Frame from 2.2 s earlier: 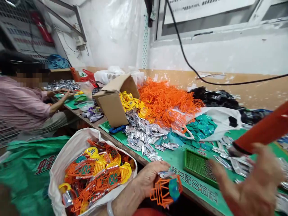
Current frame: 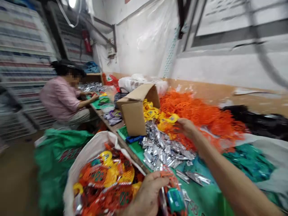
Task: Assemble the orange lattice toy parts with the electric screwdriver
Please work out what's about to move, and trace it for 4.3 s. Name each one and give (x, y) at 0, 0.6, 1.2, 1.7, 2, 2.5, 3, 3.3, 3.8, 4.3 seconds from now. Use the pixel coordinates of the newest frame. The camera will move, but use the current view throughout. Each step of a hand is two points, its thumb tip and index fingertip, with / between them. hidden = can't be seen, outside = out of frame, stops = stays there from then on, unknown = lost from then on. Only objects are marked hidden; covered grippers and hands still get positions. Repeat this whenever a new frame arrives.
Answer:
orange lattice toy body with teal roof: (172, 195) outside (203, 198) (197, 204) (193, 202) (196, 204) (197, 205) (197, 207) (205, 210) outside
yellow toy hood piece: (171, 119) (198, 194) (209, 201) outside outside outside outside outside outside outside
left hand: (173, 181)/(176, 181) (206, 204)/(204, 196) outside/(205, 192) outside outside outside outside outside outside (205, 213)/outside
right hand: (177, 116)/(175, 117) (194, 181)/(189, 180) (202, 206)/(198, 183) outside/(241, 209) outside/(240, 210) outside/(233, 208) outside/(227, 206) outside/(226, 206) outside/(216, 198) outside/(198, 199)

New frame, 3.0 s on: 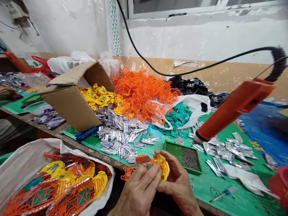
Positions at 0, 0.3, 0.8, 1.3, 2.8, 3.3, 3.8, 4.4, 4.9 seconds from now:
orange electric screwdriver: (234, 109) (234, 109) (234, 109) (234, 109) (234, 109) (238, 91) (198, 101) (194, 113) (193, 114)
orange lattice toy body with teal roof: (140, 165) (140, 166) (145, 166) (140, 201) (147, 205) (148, 203) (148, 193) (156, 192) (158, 191)
yellow toy hood piece: (162, 167) (162, 167) (158, 166) (148, 171) (153, 172) (153, 172) (153, 165) (160, 165) (161, 165)
left hand: (157, 192)/(164, 167) (154, 191)/(164, 169) (151, 184)/(163, 170) (145, 168)/(151, 168) (154, 174)/(157, 176) (155, 174)/(158, 175) (157, 166)/(159, 171) (163, 167)/(165, 172) (164, 167)/(166, 172)
right hand: (157, 186)/(161, 153) (156, 186)/(161, 153) (154, 174)/(155, 151) (151, 168)/(145, 159) unknown

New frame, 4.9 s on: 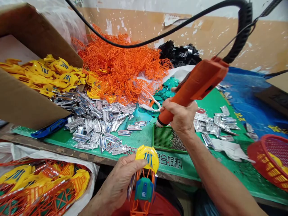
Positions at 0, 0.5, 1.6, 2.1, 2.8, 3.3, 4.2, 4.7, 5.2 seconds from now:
orange electric screwdriver: (193, 90) (190, 91) (210, 128) (207, 127) (216, 128) (239, 129) (206, 95) (197, 97) (197, 97)
orange lattice toy body with teal roof: (144, 190) (143, 188) (142, 193) (141, 192) (140, 195) (140, 198) (141, 193) (143, 191) (143, 191)
yellow toy hood piece: (148, 157) (145, 155) (143, 158) (142, 157) (142, 161) (141, 162) (143, 159) (144, 158) (142, 157)
left hand: (150, 160)/(154, 164) (150, 157)/(153, 160) (144, 159)/(146, 158) (144, 158)/(148, 159) (147, 162)/(149, 163) (145, 165)/(148, 163) (146, 161)/(148, 159) (147, 162)/(149, 161) (146, 163)/(147, 162)
right hand: (164, 102)/(169, 103) (163, 104)/(166, 106) (180, 134)/(190, 101) (169, 138)/(182, 102) (161, 148)/(174, 116) (169, 148)/(183, 121) (173, 103)/(178, 98) (168, 105)/(172, 105) (166, 106)/(171, 102)

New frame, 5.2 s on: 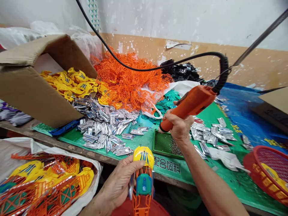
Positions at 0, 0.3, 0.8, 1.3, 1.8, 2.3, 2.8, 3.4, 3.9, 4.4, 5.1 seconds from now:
orange electric screwdriver: (189, 107) (212, 102) (204, 139) (198, 138) (201, 135) (201, 139) (227, 101) (191, 105) (187, 106) (201, 102) (192, 129)
orange lattice toy body with teal roof: (144, 187) (144, 187) (143, 185) (143, 185) (142, 184) (141, 184) (141, 188) (141, 187) (139, 181) stops
left hand: (148, 162)/(148, 162) (147, 161)/(148, 160) (145, 159)/(146, 159) (144, 158)/(145, 159) (144, 159)/(144, 160) (143, 160)/(144, 158) (147, 163)/(149, 163) (144, 158)/(146, 165) (143, 155)/(143, 157) (142, 153)/(141, 156) (141, 153)/(143, 155)
right hand: (166, 113)/(170, 111) (180, 112)/(187, 102) (186, 143)/(191, 114) (180, 146)/(184, 117) (172, 145)/(177, 119) (161, 149)/(169, 129) (186, 111)/(195, 101) (169, 112)/(172, 110) (165, 114)/(169, 114) (176, 109)/(182, 102) (159, 140)/(172, 113)

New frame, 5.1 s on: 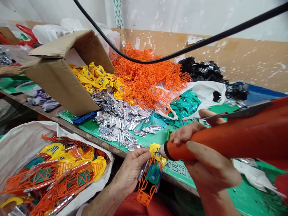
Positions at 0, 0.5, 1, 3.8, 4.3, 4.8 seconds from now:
orange electric screwdriver: (232, 135) (231, 138) (231, 140) (280, 86) stops
orange lattice toy body with teal roof: (151, 177) (151, 178) (150, 179) (148, 198) outside (161, 211)
yellow toy hood piece: (157, 152) (157, 152) (156, 153) (157, 165) (171, 181) (168, 175)
left hand: (156, 152)/(157, 153) (157, 153)/(157, 154) (157, 153)/(158, 154) (148, 167)/(153, 165) (163, 186)/(163, 181) (161, 192)/(161, 187)
right hand: (185, 141)/(204, 114) (181, 139)/(198, 116) (176, 143)/(185, 131) unknown

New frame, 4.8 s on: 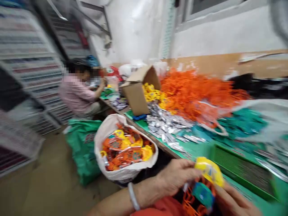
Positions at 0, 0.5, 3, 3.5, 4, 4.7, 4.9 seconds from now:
orange lattice toy body with teal roof: (200, 196) (179, 171) hidden hidden hidden hidden hidden
yellow toy hood piece: (209, 170) (182, 149) hidden hidden hidden hidden hidden
bare orange lattice frame: hidden hidden hidden hidden (216, 117) (193, 147) (194, 148)
left hand: (203, 171)/(202, 173) (179, 155)/(182, 155) unknown

